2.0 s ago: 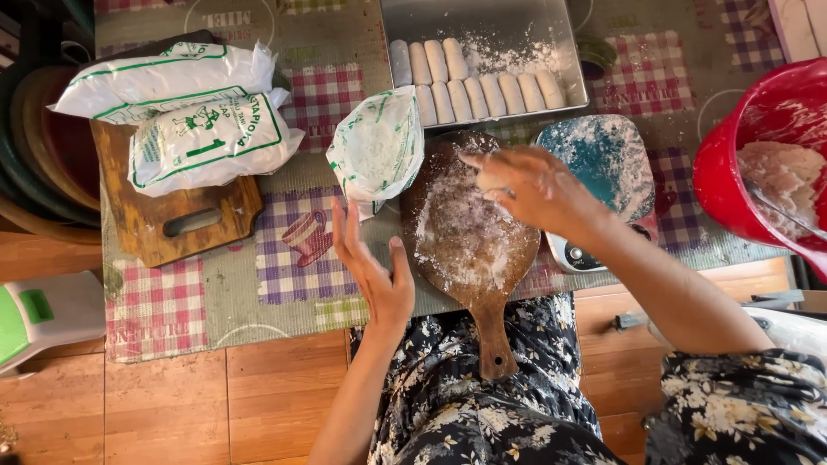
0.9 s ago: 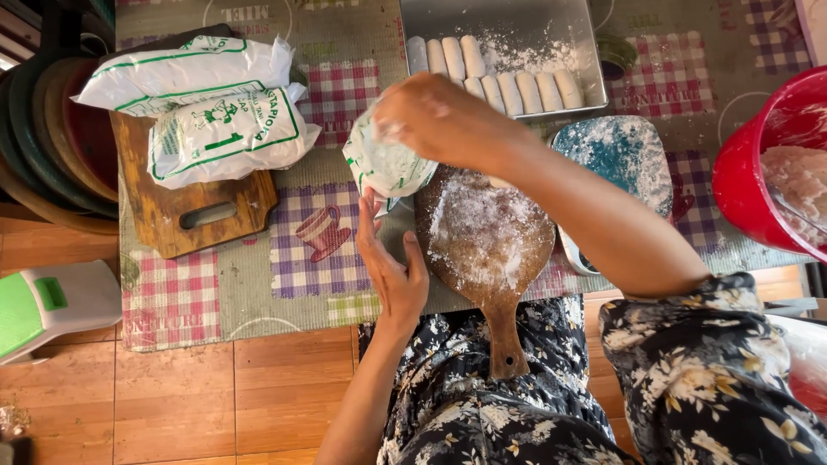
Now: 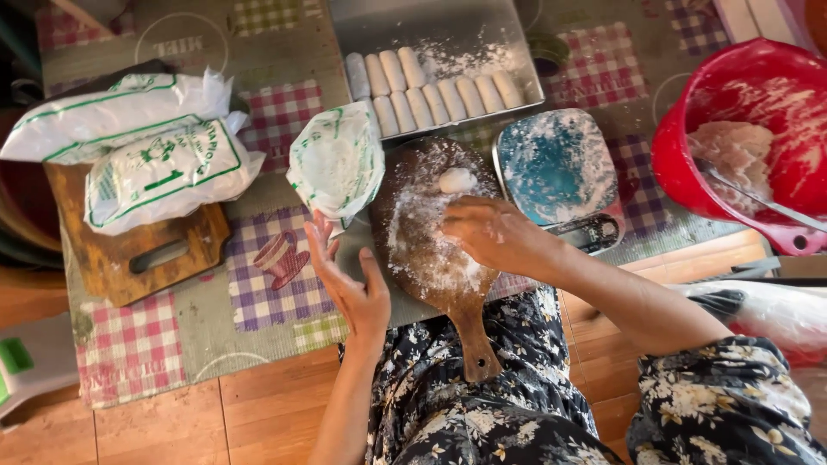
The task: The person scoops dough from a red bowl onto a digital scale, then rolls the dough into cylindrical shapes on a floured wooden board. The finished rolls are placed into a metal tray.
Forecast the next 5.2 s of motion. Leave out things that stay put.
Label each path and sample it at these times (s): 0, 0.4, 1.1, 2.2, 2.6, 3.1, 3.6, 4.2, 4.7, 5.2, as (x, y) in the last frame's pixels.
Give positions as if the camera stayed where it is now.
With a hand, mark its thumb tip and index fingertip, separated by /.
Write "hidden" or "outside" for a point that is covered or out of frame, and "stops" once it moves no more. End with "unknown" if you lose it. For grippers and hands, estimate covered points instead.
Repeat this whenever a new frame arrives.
small piece of pale dough: (456, 181) (451, 184) (442, 191) hidden hidden (442, 189) (437, 192) (431, 195) stops
right hand: (466, 236)/(454, 238) (474, 199)/(437, 181) (444, 195)/(423, 184) (438, 271)/(387, 251) (443, 244)/(386, 215) (469, 203)/(437, 152) (453, 230)/(390, 193) (456, 212)/(403, 169) (424, 285)/(374, 245) (427, 261)/(368, 243)

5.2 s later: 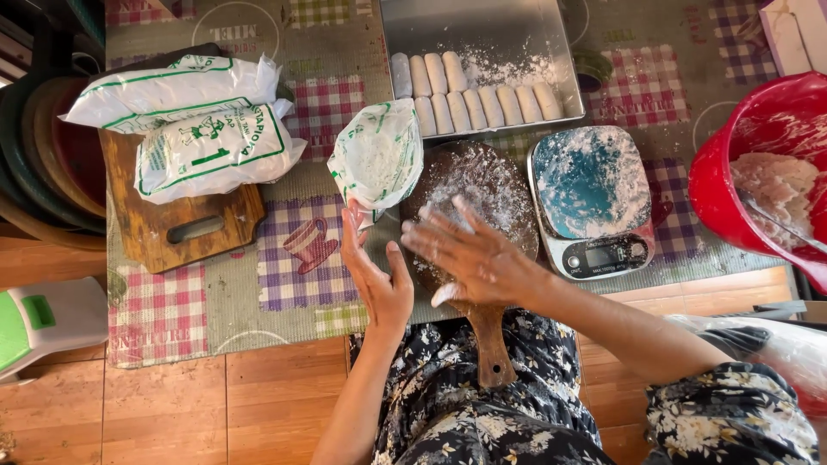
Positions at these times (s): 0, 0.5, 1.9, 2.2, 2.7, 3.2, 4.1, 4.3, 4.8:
small piece of pale dough: (460, 202) (458, 203) (481, 194) (478, 194) (466, 197) (466, 199) (494, 199) (489, 205) (483, 208)
right hand: (454, 263)/(399, 240) (497, 212)/(471, 156) (503, 197)/(487, 185) (499, 200)/(473, 162) (488, 210)/(431, 167) (484, 221)/(443, 171) (514, 206)/(496, 198) (512, 195)/(501, 206) (512, 196)/(497, 208)

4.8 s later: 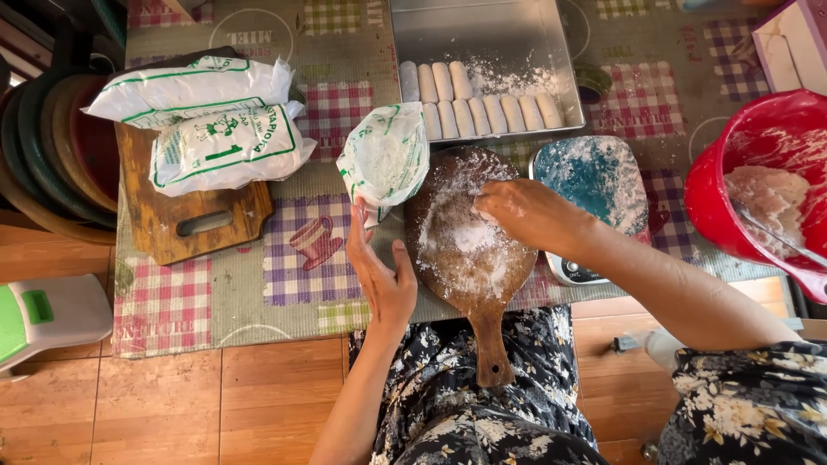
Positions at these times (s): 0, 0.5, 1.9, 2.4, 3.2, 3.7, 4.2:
small piece of pale dough: (486, 211) (482, 210) (474, 198) stops
right hand: (515, 199)/(500, 211) (506, 206)/(479, 188) (498, 220)/(455, 173) (520, 199)/(466, 182) (490, 227)/(459, 160) (454, 281)/(419, 237) (519, 211)/(492, 154)

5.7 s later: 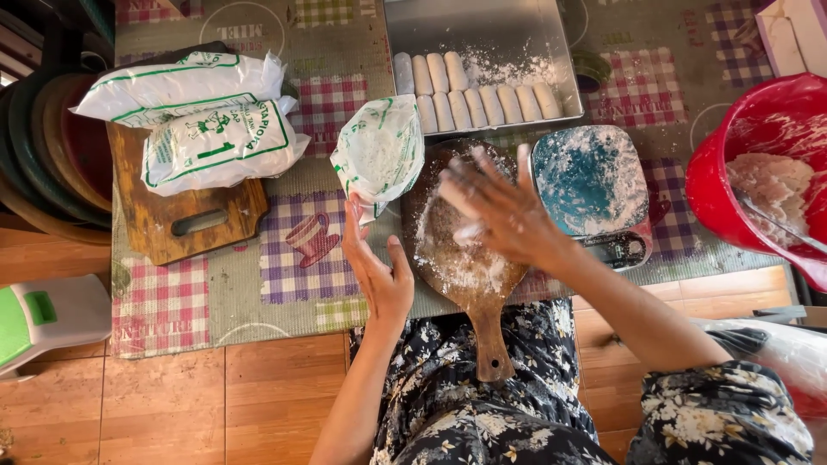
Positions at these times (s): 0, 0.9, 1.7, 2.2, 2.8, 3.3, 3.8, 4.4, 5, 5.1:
small piece of pale dough: (459, 199) (468, 196) (454, 201) (468, 191) (466, 193) (464, 195) (468, 200) (480, 193) stops
right hand: (487, 221)/(445, 178) (502, 204)/(456, 177) (469, 231)/(428, 174) (502, 204)/(471, 150) (464, 244)/(407, 221) (520, 201)/(466, 154) (502, 192)/(444, 186) (496, 206)/(459, 178) (506, 205)/(482, 152) (498, 208)/(469, 160)

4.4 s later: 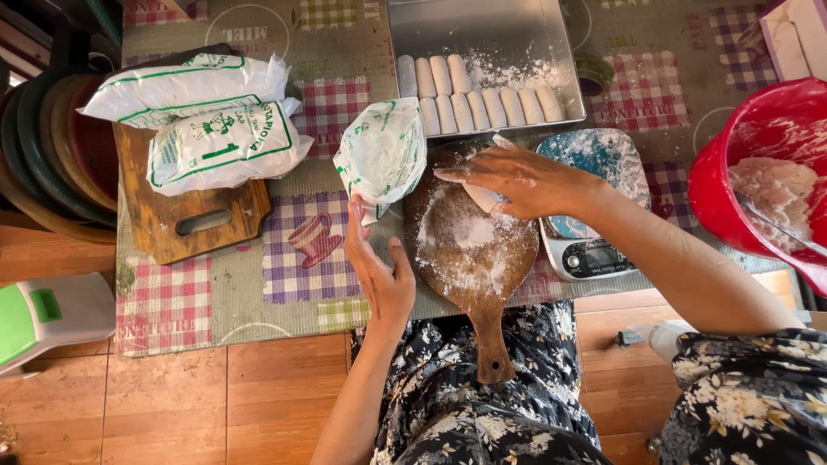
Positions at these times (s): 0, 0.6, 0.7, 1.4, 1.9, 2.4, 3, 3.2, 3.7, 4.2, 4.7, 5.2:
small piece of pale dough: (482, 195) (480, 191) (478, 191) (477, 190) (467, 186) (507, 200) (498, 195) (486, 196) (483, 193) (481, 191) (504, 202) (501, 192)
right hand: (498, 208)/(461, 180) (508, 208)/(484, 155) (500, 210)/(471, 162) (491, 178)/(493, 147) (466, 200)/(465, 174) (508, 216)/(495, 194) (507, 205)/(490, 198) (488, 195)/(481, 186) (456, 232)/(428, 199) (476, 200)/(485, 177) (498, 206)/(492, 186) (494, 207)/(496, 184)

